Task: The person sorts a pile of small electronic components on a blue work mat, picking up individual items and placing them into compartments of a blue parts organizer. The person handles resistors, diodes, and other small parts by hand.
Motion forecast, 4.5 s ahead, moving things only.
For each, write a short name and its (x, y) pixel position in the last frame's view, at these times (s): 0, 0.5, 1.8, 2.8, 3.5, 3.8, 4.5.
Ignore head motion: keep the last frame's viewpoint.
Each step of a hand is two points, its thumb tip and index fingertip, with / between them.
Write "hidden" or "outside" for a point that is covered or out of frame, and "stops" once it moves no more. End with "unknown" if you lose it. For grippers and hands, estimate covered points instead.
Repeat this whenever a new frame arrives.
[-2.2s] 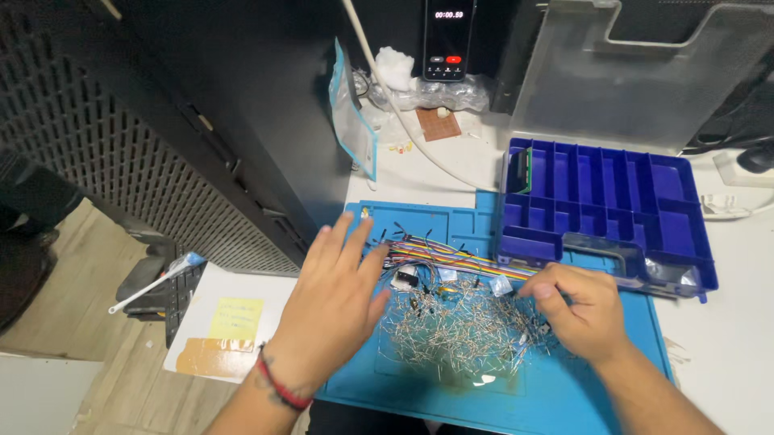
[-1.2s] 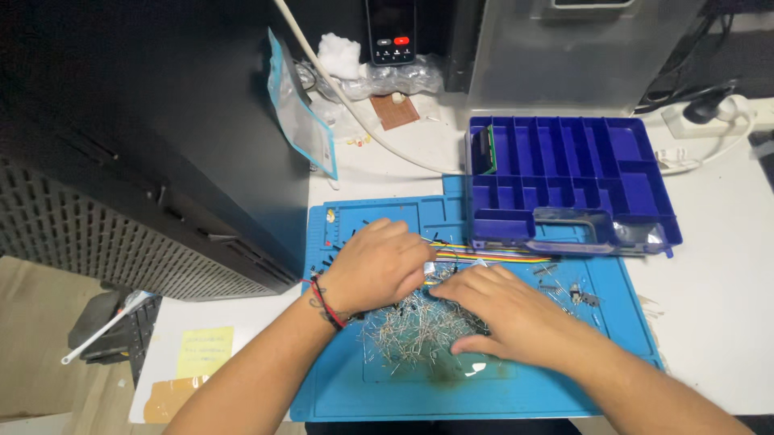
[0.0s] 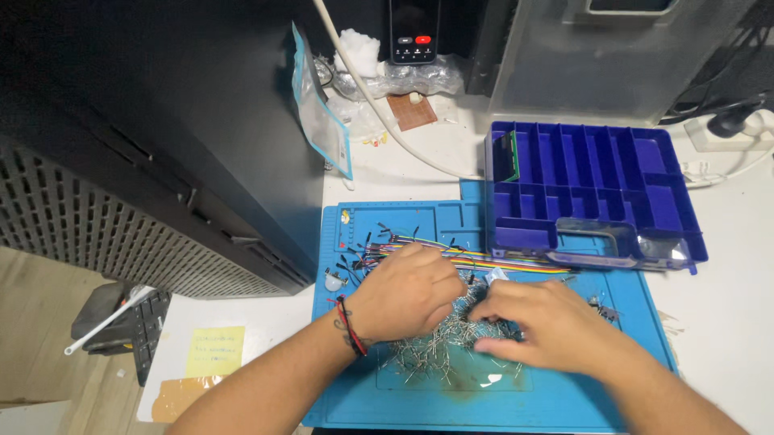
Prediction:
thin axial resistor: hidden hidden (482, 298) (484, 285) (488, 295) (488, 303) (494, 309)
left hand: (453, 297)/(446, 295) (443, 282)/(451, 294) (484, 298)/(479, 300) (474, 282)/(476, 283) (480, 291)/(487, 290) (483, 297)/(489, 295) (490, 305)/(496, 303)
right hand: (477, 349)/(476, 323) (474, 333)/(475, 327) (485, 309)/(493, 293) (494, 296)/(501, 283) (491, 306)/(492, 294) (489, 312)/(493, 303) (497, 310)/(502, 312)

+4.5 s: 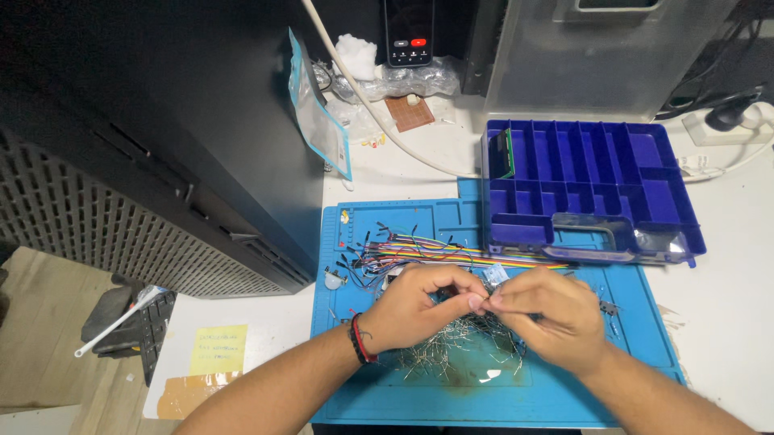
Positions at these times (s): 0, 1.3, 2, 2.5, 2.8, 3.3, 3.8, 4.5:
thin axial resistor: (486, 303) (486, 292) (478, 287) (483, 291) (482, 291) (482, 293) (483, 284) (483, 284)
left hand: (482, 299)/(488, 298) (466, 280)/(473, 283) (475, 292)/(470, 283) (482, 299)/(484, 289) (476, 294)/(472, 290) (478, 291)/(477, 287) (480, 291)/(476, 282) (475, 287)/(473, 284)
right hand: (490, 304)/(494, 306) (509, 310)/(517, 313) (486, 292)/(483, 283) (486, 294)/(486, 295) (485, 298)/(491, 288) (479, 305)/(488, 292) (487, 295)/(491, 287) (487, 299)/(491, 290)

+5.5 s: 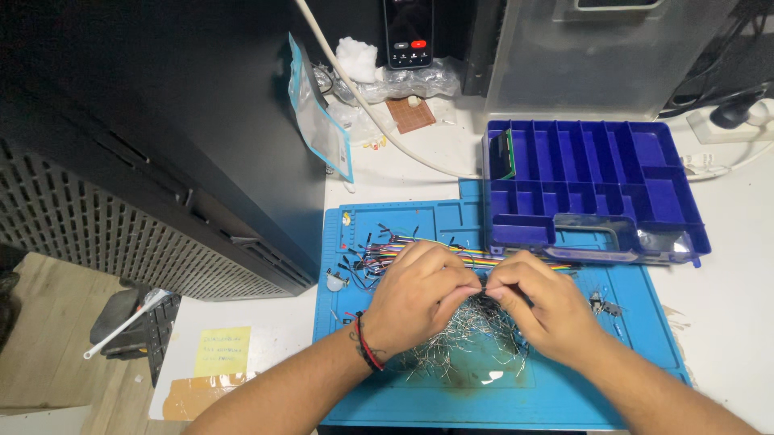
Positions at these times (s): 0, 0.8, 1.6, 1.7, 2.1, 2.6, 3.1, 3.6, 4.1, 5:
thin axial resistor: (484, 289) (483, 286) (483, 289) (484, 289) (484, 292) (483, 288) (487, 286) (477, 281) (473, 284) (608, 181)
left hand: (476, 286)/(476, 287) (478, 287)/(475, 282) (479, 292)/(482, 289) (480, 295)/(479, 289) (483, 298)/(476, 294) (480, 294)/(477, 291) (479, 292)/(482, 288) (476, 287)/(481, 276) (477, 289)/(481, 284) (453, 264)/(458, 251)
right hand: (496, 289)/(492, 290) (492, 289)/(492, 288) (493, 290)/(488, 287) (494, 290)/(487, 287) (494, 289)/(489, 295) (492, 288)/(489, 288) (496, 292)/(491, 275) (474, 315)/(481, 253) (472, 315)/(476, 258) (602, 214)/(616, 151)

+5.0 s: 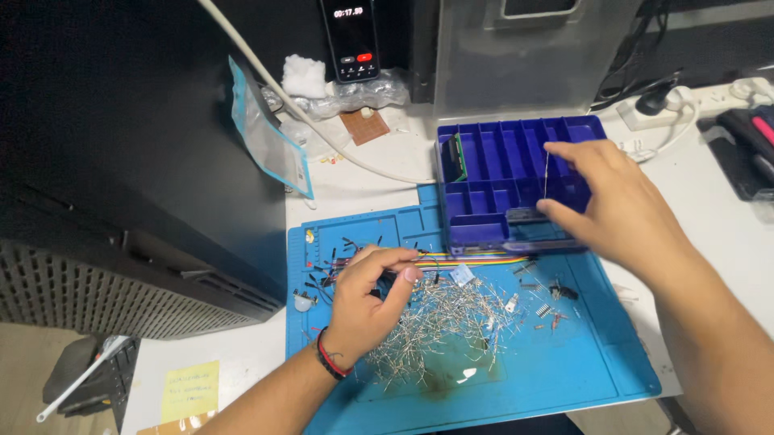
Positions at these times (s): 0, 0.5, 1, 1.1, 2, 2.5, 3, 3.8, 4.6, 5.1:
thin axial resistor: (547, 175) (540, 169) (534, 163) stops
blue cube relay: (461, 275) (461, 275) (461, 275) (461, 275) (452, 273) (447, 271) (477, 200) stops
small circuit module with yellow part: hidden hidden hidden hidden hidden hidden hidden (415, 303) (415, 290) (415, 280)
left hand: (412, 271)/(416, 258) (410, 273)/(410, 248) (389, 269)/(397, 243) (395, 269)/(403, 245) (427, 286)/(433, 258) (417, 275)/(437, 264) (400, 273)/(413, 251) (330, 254)/(338, 258) (403, 291)/(398, 265) (409, 281)/(409, 275)
right hand: (545, 206)/(550, 147) (535, 165)/(541, 98) (465, 268)/(487, 273) (468, 281)/(488, 267) (457, 291)/(461, 283) (460, 270)/(456, 269) (502, 198)/(489, 200) (424, 307)/(422, 298) (418, 290)/(422, 288) (426, 281)/(421, 276)

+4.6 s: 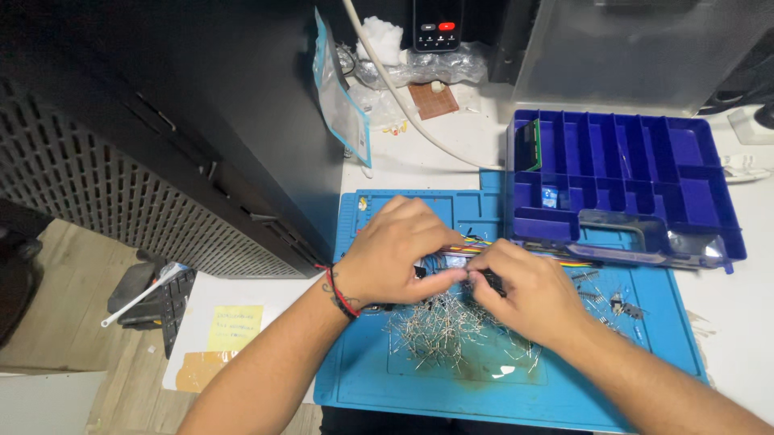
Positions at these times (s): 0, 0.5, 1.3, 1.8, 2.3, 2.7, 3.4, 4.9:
small circuit module with yellow part: (470, 274) (476, 263) (540, 228) (532, 227) stops
left hand: (463, 273)/(460, 245) (466, 264)/(466, 258) (461, 245)/(467, 242) (456, 240)/(463, 236) (435, 230)/(454, 219) (394, 221)/(426, 205) (408, 210)/(420, 205) (413, 209)/(427, 204)
right hand: (472, 275)/(476, 274) (485, 267)/(480, 261) (568, 230)/(554, 220) (532, 252)/(527, 245) (488, 324)/(488, 301) (449, 366)/(433, 326) (433, 308)/(419, 297) (436, 298)/(433, 293)

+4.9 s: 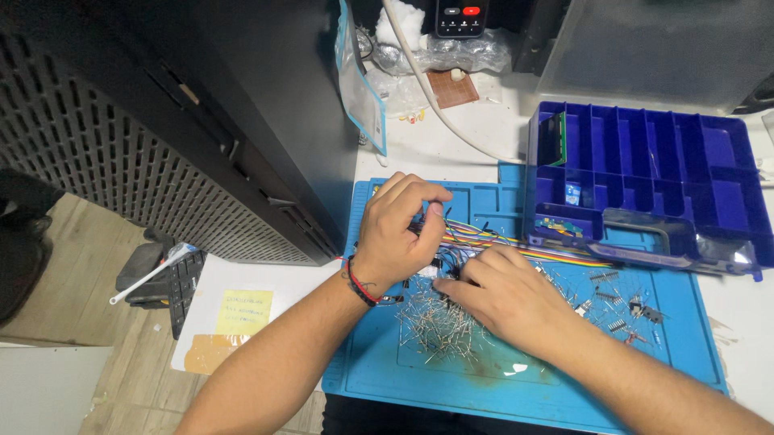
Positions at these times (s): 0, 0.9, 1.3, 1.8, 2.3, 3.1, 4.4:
small dark sensor module: (445, 279) (479, 260) (499, 254) (567, 222) (567, 229) hidden hidden
narrow black circuit module: (389, 298) (389, 298) (389, 298) (389, 298) (389, 298) (393, 300) (507, 260)
left hand: (435, 201)/(449, 197) (471, 245)/(473, 239) (492, 255)/(498, 248) (477, 236)/(478, 230) (446, 222)/(441, 206) (380, 300)/(373, 308) (493, 251)/(495, 250)
right hand: (451, 294)/(448, 288) (490, 273)/(483, 268) (502, 262)/(503, 250) (573, 226)/(574, 223) (582, 220)/(576, 215) (541, 249)/(535, 243) (512, 269)/(510, 248)

